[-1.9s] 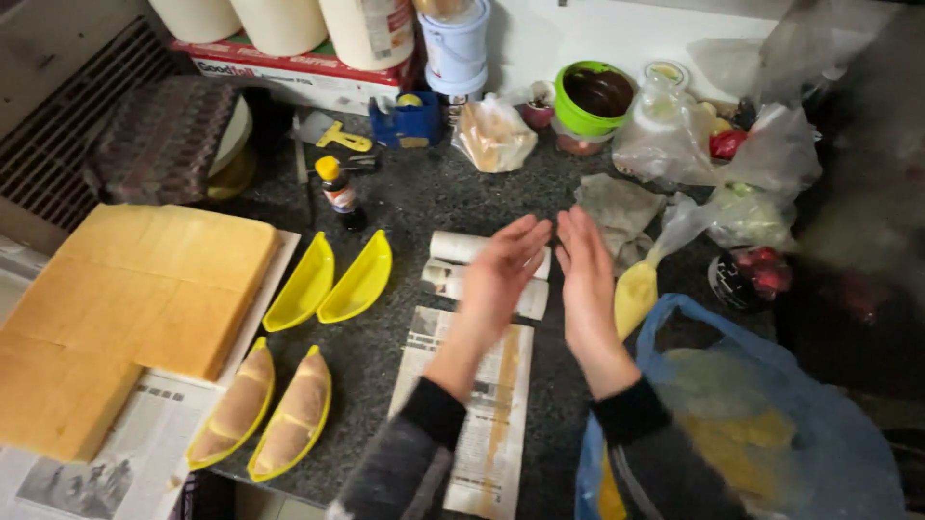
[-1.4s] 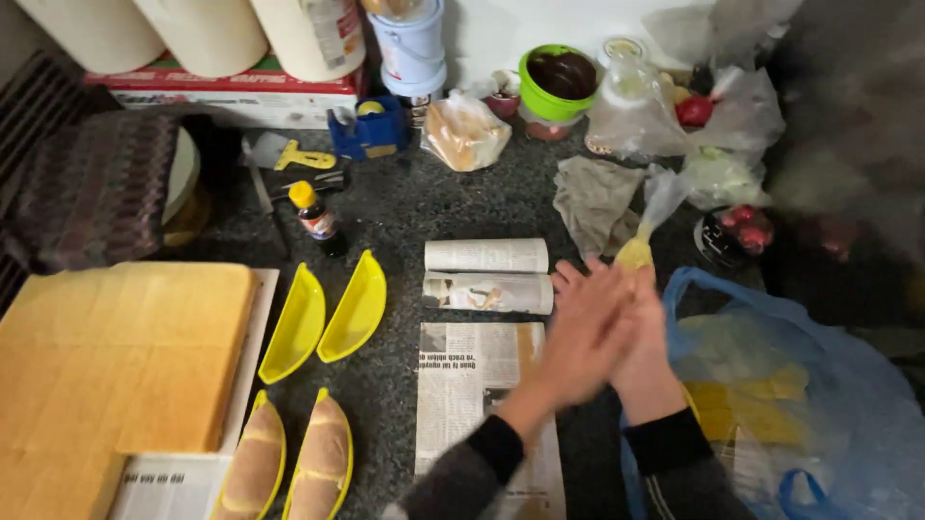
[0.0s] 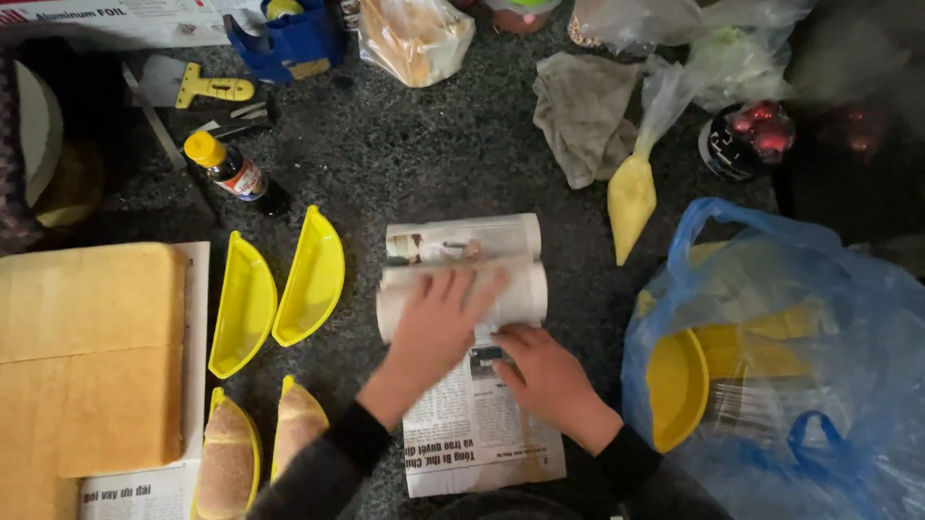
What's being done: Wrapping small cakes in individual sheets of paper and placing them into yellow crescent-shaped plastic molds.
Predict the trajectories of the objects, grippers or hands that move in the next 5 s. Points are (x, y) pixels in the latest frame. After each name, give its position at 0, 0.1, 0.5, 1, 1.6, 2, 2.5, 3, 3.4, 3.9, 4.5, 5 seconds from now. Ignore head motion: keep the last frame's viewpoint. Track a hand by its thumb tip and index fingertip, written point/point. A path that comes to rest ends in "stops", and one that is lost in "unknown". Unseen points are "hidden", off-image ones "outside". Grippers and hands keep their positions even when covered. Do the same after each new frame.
newspaper wrapping sheet: (462, 296) (463, 308) (467, 314) (469, 314) (468, 312) (466, 329) (473, 328) (505, 415) (482, 456) outside stops
yellow crescent plastic mold: (309, 277) (309, 277) (309, 277) (309, 277) (309, 277) (309, 277) (309, 277) (309, 277) (309, 277) (314, 273) (404, 291) (488, 381)
left hand: (456, 308)/(501, 265) (466, 332)/(500, 294) (469, 326)/(503, 297) (472, 329)/(506, 300) (471, 329)/(504, 297) (472, 358)/(487, 325) (458, 266)/(449, 270) (484, 352)/(474, 353) (482, 512)/(479, 483) (354, 334)/(334, 315) (404, 364)/(399, 361) (487, 429)/(486, 408)
right hand: (494, 364)/(490, 335) (495, 367)/(491, 343) (500, 389)/(505, 376) (500, 388)/(504, 374) (503, 388)/(502, 373) (491, 386)/(491, 348) (477, 369)/(481, 341) (514, 356)/(520, 336) (568, 350)/(564, 346) (507, 403)/(509, 395) (602, 343)/(584, 336) (604, 344)/(583, 337)

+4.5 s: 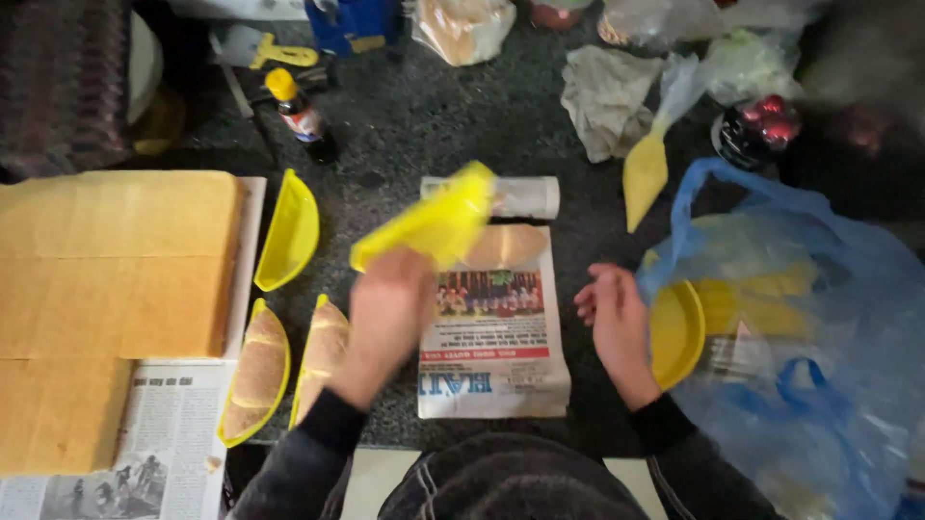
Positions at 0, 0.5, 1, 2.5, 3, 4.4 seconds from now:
small rolled cake: (499, 244) (499, 244) (504, 241) (520, 313) (500, 318) (489, 321)
yellow crescent plastic mold: (431, 224) (498, 315) (494, 316) (494, 316) (497, 345) (483, 350)
left hand: (426, 279)/(421, 277) (494, 352)/(495, 333) (485, 255)/(516, 214) (508, 350)/(529, 282) (484, 352)/(475, 279) (450, 332)/(434, 277)
right hand: (604, 277)/(588, 275) (606, 271)/(587, 269) (604, 266)/(591, 266) (589, 268)/(586, 254) (521, 353)/(522, 289) (521, 344)/(515, 299)

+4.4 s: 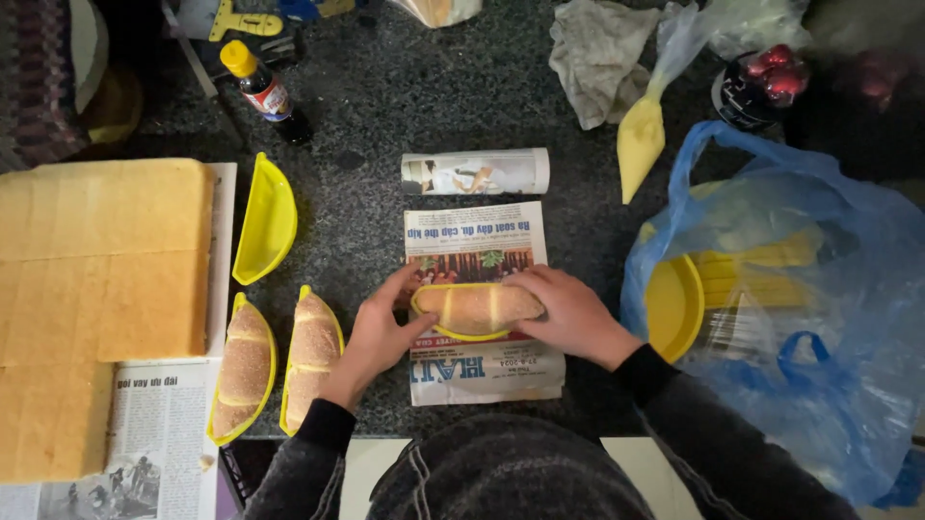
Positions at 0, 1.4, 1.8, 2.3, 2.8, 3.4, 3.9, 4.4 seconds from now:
small rolled cake: (478, 306) (446, 316) (442, 318) (473, 318) (475, 319) (492, 311) (382, 207) (321, 177)
yellow crescent plastic mold: (474, 335) (429, 331) (425, 335) (474, 346) (476, 347) (489, 341) (389, 188) (331, 178)
left hand: (439, 318)/(420, 261) (518, 302)/(514, 306) (528, 298)/(527, 298) (422, 338)/(404, 314) (437, 331)/(424, 317) (492, 352)/(490, 305) (396, 248)/(358, 179) (360, 213)/(299, 161)
right hand: (513, 328)/(505, 281) (533, 287)/(529, 287) (536, 284)/(531, 280) (504, 340)/(502, 283) (507, 331)/(504, 286) (506, 332)/(507, 287) (544, 256)/(549, 268) (578, 215)/(612, 199)

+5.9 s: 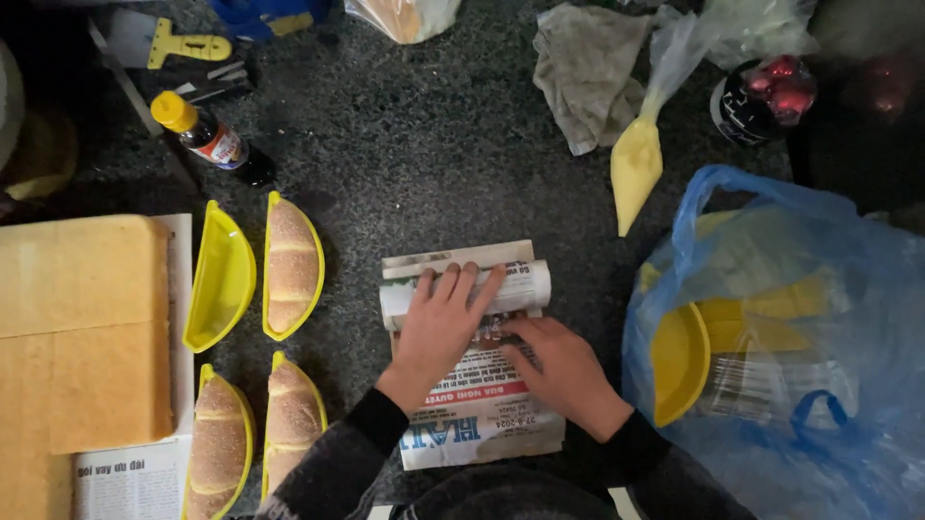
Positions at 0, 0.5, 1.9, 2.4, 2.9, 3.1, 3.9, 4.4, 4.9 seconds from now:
newspaper wrapping sheet: (465, 290) (465, 292) (462, 311) (461, 316) (463, 318) (465, 307) (476, 402) (475, 404) (478, 445)
left hand: (474, 306)/(500, 269) (473, 310)/(499, 265) (457, 264)/(460, 263) (462, 269)/(454, 265) (465, 287)/(465, 285) (461, 258)/(456, 264) (493, 489)/(484, 485) (453, 478)/(459, 455) (228, 318)/(228, 334)
right hand: (505, 345)/(499, 328) (504, 340)/(502, 324) (466, 381)/(469, 356) (466, 391)/(471, 368) (464, 379)/(469, 352) (461, 358)/(470, 341) (579, 353)/(570, 341) (526, 443)/(516, 419) (540, 355)/(545, 370)

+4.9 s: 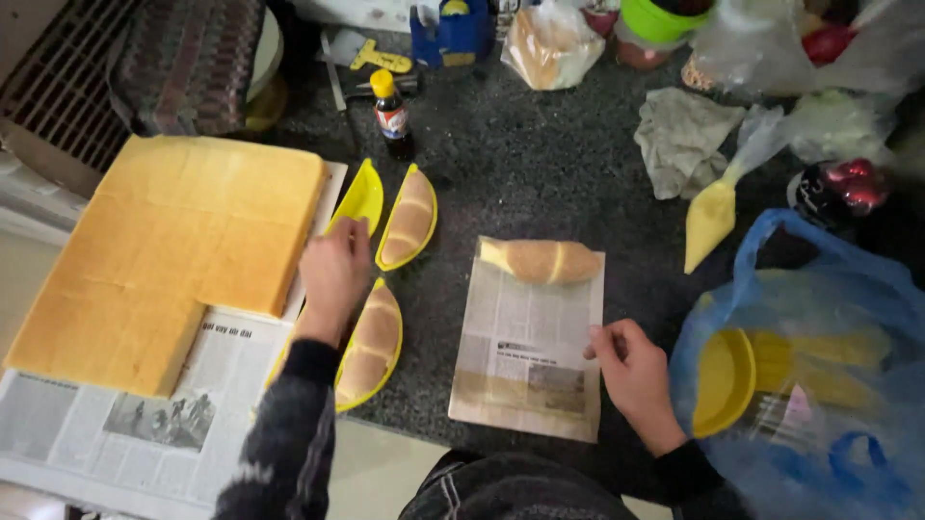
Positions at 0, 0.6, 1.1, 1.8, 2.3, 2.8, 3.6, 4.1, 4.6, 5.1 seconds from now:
small rolled cake: (541, 261) (541, 261) (541, 261) (559, 263) (557, 238) (577, 268) (546, 328) (539, 331) (536, 334) (522, 331)
yellow crescent plastic mold: (358, 202) (349, 179) (549, 319) (558, 316) (558, 316) (558, 316) (558, 316) (538, 344) (536, 345) (525, 344)
left hand: (366, 226)/(358, 241) (358, 227)/(353, 223) (520, 349)/(525, 347) (537, 282)/(576, 227) (552, 263)/(572, 196) (564, 307)/(593, 217) (512, 359)/(513, 278) (513, 344)/(515, 278) (498, 337)/(489, 310) (489, 336)/(483, 272)
right hand: (598, 329)/(598, 346) (623, 319)/(623, 307) (654, 310)/(656, 297) (654, 302)/(654, 290) (648, 325)/(648, 322) (680, 313)/(684, 302) (575, 350)/(588, 288) (561, 358)/(566, 313) (554, 361)/(560, 314) (536, 357)/(541, 315)

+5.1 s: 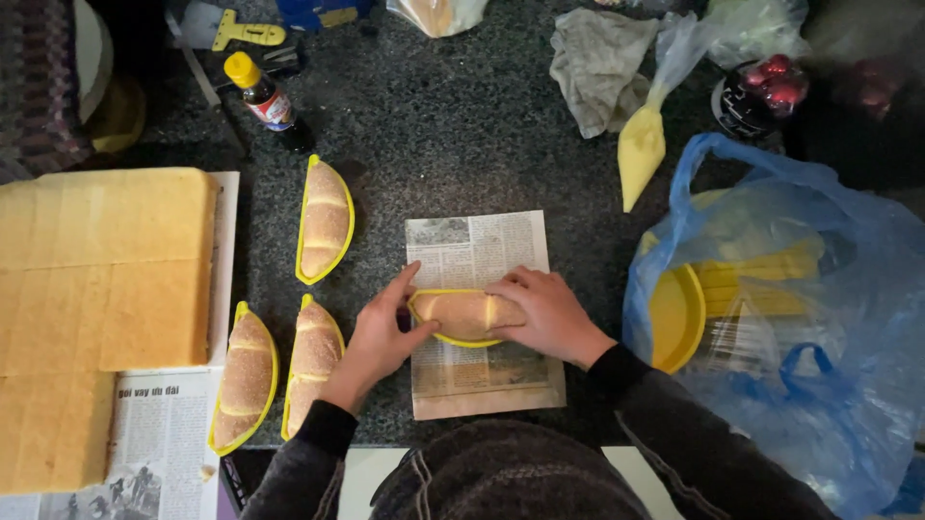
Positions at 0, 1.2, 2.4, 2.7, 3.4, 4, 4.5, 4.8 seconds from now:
small rolled cake: (470, 313) (441, 323) (472, 328) (471, 330) (471, 333) (497, 326) (288, 212) (258, 210)
yellow crescent plastic mold: (467, 341) (430, 331) (466, 358) (467, 359) (467, 363) (493, 352) (275, 164) (270, 205)
left hand: (436, 328)/(416, 262) (528, 324)/(526, 307) (426, 343)/(412, 321) (438, 347)/(415, 313) (424, 338)/(414, 316) (481, 370)/(508, 294) (322, 256)/(251, 183) (296, 249)/(215, 182)
right hand: (488, 338)/(486, 293) (536, 299)/(532, 304) (510, 342)/(509, 298) (505, 347)/(507, 301) (509, 347)/(507, 301) (546, 287)/(536, 269) (501, 257)/(497, 228) (501, 253)/(495, 232)

